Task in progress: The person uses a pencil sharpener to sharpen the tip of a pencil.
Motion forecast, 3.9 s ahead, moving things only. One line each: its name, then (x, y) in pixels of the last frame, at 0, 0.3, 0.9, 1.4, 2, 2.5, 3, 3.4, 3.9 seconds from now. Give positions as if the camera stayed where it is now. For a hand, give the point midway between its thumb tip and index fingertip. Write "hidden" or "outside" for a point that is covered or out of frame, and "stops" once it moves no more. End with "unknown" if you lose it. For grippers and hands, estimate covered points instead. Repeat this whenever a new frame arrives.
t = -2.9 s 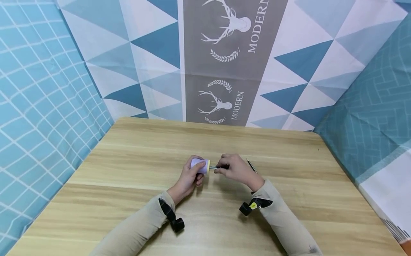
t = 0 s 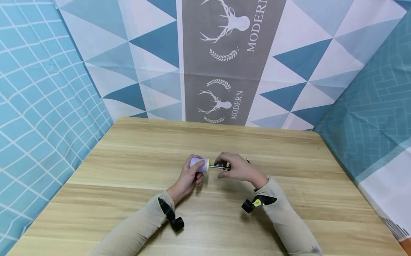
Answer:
green pencil: (222, 168) (222, 167) (222, 168) (222, 167) (223, 167) (225, 170) (231, 168) (246, 165) (258, 158)
right hand: (213, 171) (214, 170) (214, 169) (212, 168) (211, 168) (214, 170) (224, 168) (237, 159) (254, 155)

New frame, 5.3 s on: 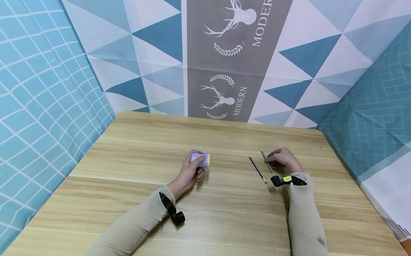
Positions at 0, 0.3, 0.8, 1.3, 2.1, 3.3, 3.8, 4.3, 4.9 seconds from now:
black striped pencil: (258, 169) (258, 169) (258, 169) (256, 169) (260, 157) (235, 163) (227, 165) stops
right hand: (264, 160) (266, 156) (253, 163) (250, 169) (255, 154) (226, 163) (215, 166) (214, 168) (212, 168)

